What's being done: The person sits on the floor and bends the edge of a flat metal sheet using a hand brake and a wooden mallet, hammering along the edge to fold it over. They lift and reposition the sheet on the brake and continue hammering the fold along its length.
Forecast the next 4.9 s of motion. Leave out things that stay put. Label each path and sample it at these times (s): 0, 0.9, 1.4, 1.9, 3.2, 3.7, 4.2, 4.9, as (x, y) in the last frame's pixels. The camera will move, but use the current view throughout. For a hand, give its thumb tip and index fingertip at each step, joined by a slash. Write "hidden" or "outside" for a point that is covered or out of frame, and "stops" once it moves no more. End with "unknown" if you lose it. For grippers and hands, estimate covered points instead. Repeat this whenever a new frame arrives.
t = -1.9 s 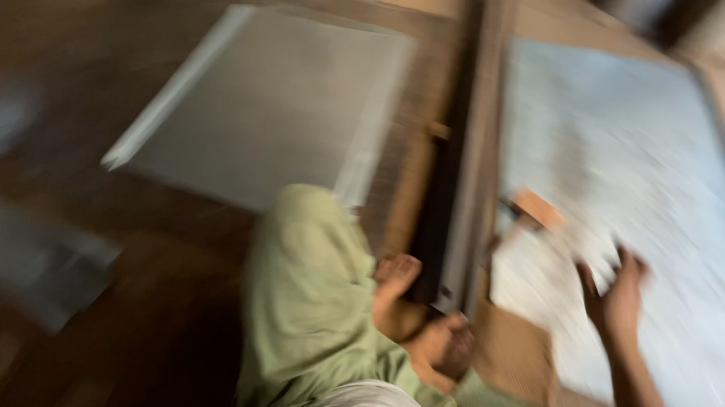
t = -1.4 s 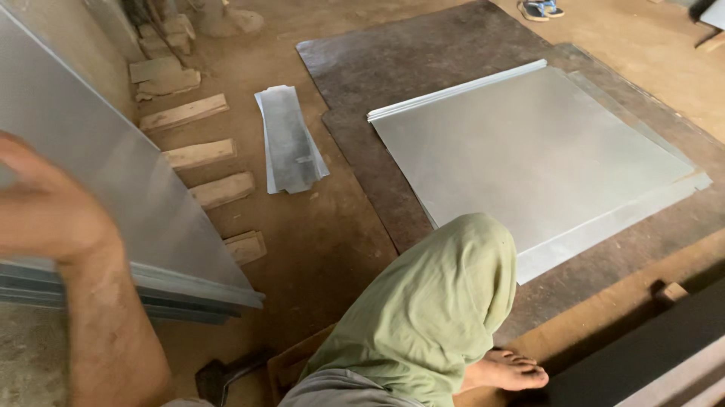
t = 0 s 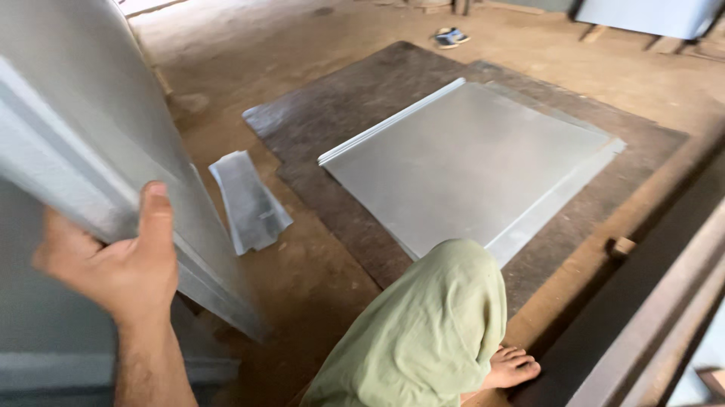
metal sheet with ribbed edge: (108, 124) (402, 137) (484, 197) (513, 242) (518, 227) (505, 242) (499, 248) (500, 247)
wooden mallet: (716, 384) (716, 384) (716, 384) (716, 384) (716, 384) outside (671, 388) outside
left hand: (150, 195)/(106, 186) (400, 117)/(373, 119) (546, 242)/(517, 219) (445, 343)/(445, 346) (710, 365)/(673, 350) (711, 349)/(676, 341) (669, 324)/(674, 301) (671, 319)/(684, 297)
right hand: (540, 368)/(533, 353) outside (524, 217)/(535, 215) (628, 384)/(623, 396) (588, 404)/(597, 403) outside outside outside

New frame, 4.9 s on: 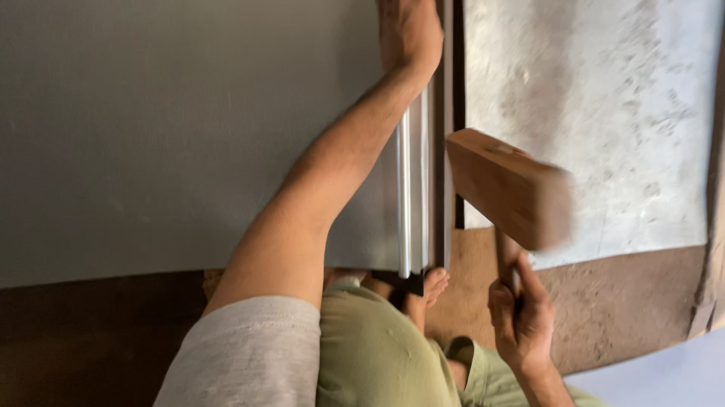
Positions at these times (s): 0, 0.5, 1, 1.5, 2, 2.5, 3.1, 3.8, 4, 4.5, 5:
metal sheet with ribbed edge: (193, 68) (194, 62) (195, 57) (171, 35) (147, 33) (141, 25) outside outside outside outside outside
wooden mallet: (507, 209) (488, 266) (468, 210) (547, 142) (475, 43) outside outside outside outside outside outside
right hand: (497, 283)/(507, 260) (490, 335)/(499, 309) (479, 298)/(489, 264) (513, 232)/(546, 187) (474, 170)/(490, 129) (510, 87)/(550, 30) outside outside outside outside outside

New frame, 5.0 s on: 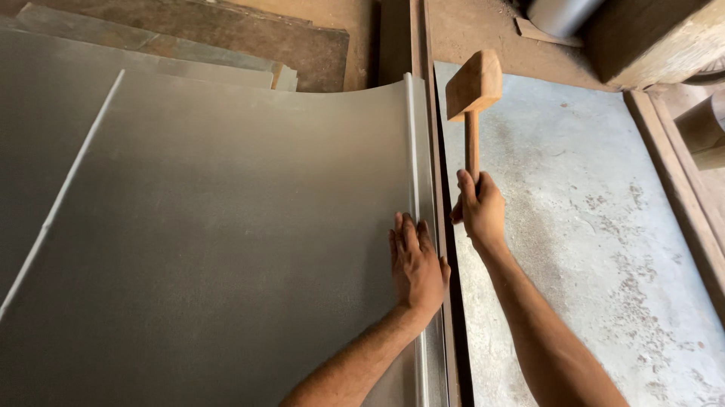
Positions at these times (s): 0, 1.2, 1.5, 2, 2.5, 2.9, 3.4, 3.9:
metal sheet with ribbed edge: (232, 243) (247, 258) (247, 267) (240, 274) (243, 294) (254, 294) (246, 296) (247, 286)
wooden mallet: (472, 102) (531, 170) (512, 208) (506, 319) outside outside (559, 384) outside
left hand: (441, 259)/(417, 222) (423, 298)/(409, 275) (406, 304)/(411, 284) (401, 296)/(407, 287) (400, 290)/(407, 294) (398, 287)/(401, 279) (395, 287)/(403, 287) (470, 321)/(457, 308)
right hand: (463, 172)/(462, 190) (503, 244)/(494, 263) (486, 275)/(477, 296) (492, 405)/outside outside outside outside outside

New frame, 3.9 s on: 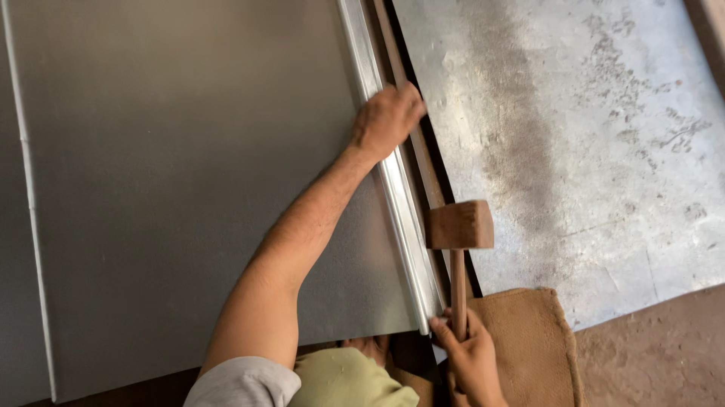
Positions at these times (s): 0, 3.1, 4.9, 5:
metal sheet with ribbed edge: (204, 136) (224, 191) hidden (233, 182)
wooden mallet: (459, 241) (504, 220) (521, 324) (629, 341)
left hand: (427, 109)/(413, 103) (428, 117)/(411, 129) unknown
right hand: (437, 320)/(444, 314) (504, 299)/(499, 327) (517, 390)/outside (549, 375)/(531, 381)

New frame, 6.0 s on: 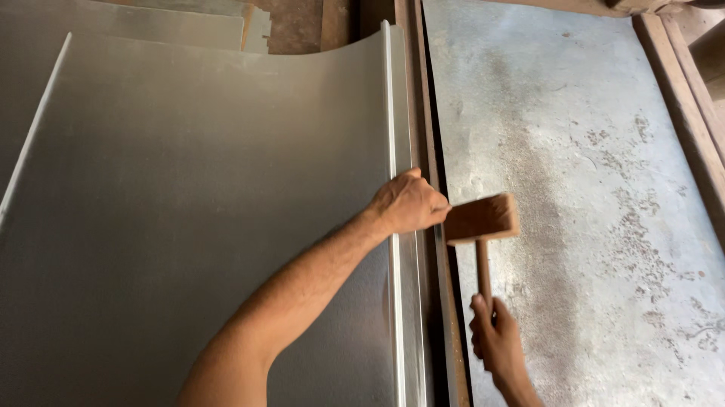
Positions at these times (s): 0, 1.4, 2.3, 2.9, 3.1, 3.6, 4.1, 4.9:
metal sheet with ribbed edge: (210, 203) (208, 186) (204, 175) (197, 183) (200, 186) (201, 188) (198, 187) (187, 206)
wooden mallet: (481, 232) (428, 28) outside (451, 116) (470, 178) (557, 178) (530, 97) (437, 103)
left hand: (446, 207)/(420, 217) (446, 213)/(433, 218) (446, 207)/(433, 212) (382, 162)/(381, 147) (381, 165)/(382, 147) (385, 159)/(387, 141) (389, 156)/(390, 139) (403, 152)/(395, 146)
right hand: (472, 294)/(472, 310) (454, 81)/(461, 93) (464, 85)/(461, 105) (474, 190)/(479, 208) (483, 259)/(490, 270) (495, 251)/(484, 270) (476, 168)/(465, 194) (438, 168)/(443, 189)

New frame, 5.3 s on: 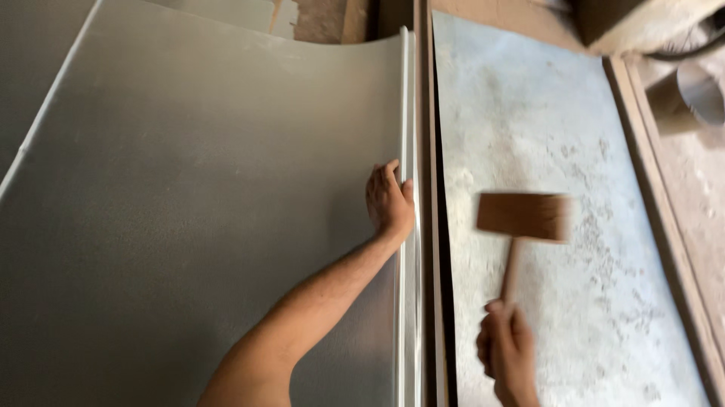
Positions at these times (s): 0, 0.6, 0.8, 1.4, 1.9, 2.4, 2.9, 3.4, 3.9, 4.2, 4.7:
metal sheet with ribbed edge: (215, 192) (216, 205) (220, 205) (216, 202) (218, 198) (214, 204) (218, 208) (216, 214) (198, 203) (193, 204) (207, 193)
wooden mallet: (519, 232) (481, 338) (534, 387) (479, 288) (456, 219) (458, 144) (516, 81) (494, 149) (474, 250) (515, 261) (453, 277)
left hand: (409, 174)/(394, 154) (404, 182)/(401, 178) (404, 178)/(403, 180) (403, 180)/(396, 164) (404, 184)/(397, 166) (410, 184)/(403, 169) (415, 183)/(413, 183) (410, 177)/(409, 172) (407, 184)/(387, 167) (403, 246)/(387, 222) (403, 203)/(391, 189)
right hand: (492, 308)/(487, 320) outside outside (471, 349)/(453, 373) (469, 273)/(454, 300) (472, 187)/(457, 212) (484, 79)/(473, 107) (474, 177)/(471, 205) (443, 311)/(445, 331) (488, 300)/(471, 330) (472, 342)/(452, 372)

